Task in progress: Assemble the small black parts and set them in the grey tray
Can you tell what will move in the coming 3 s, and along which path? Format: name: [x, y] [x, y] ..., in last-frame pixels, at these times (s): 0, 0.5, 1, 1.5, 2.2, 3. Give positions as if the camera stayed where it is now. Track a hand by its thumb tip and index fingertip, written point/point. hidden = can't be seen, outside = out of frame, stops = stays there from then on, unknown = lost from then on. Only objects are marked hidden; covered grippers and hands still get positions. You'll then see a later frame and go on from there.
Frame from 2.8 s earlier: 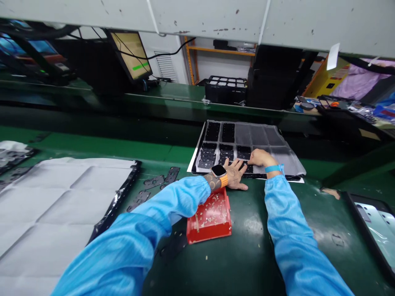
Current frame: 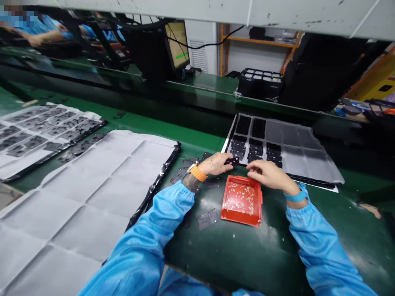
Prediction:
small black plastic plate: [234, 162] [248, 154] [247, 158] [248, 161] [231, 148] [244, 163]
left hand: [232, 167]/[232, 164] [255, 157]/[261, 157] [252, 162]/[255, 168] [254, 165]/[253, 173] [236, 151]/[231, 152] [246, 167]/[254, 167]
right hand: [247, 173]/[246, 172] [263, 157]/[263, 149] [263, 163]/[255, 158] [264, 164]/[258, 161] [246, 188]/[253, 195] [251, 168]/[240, 163]

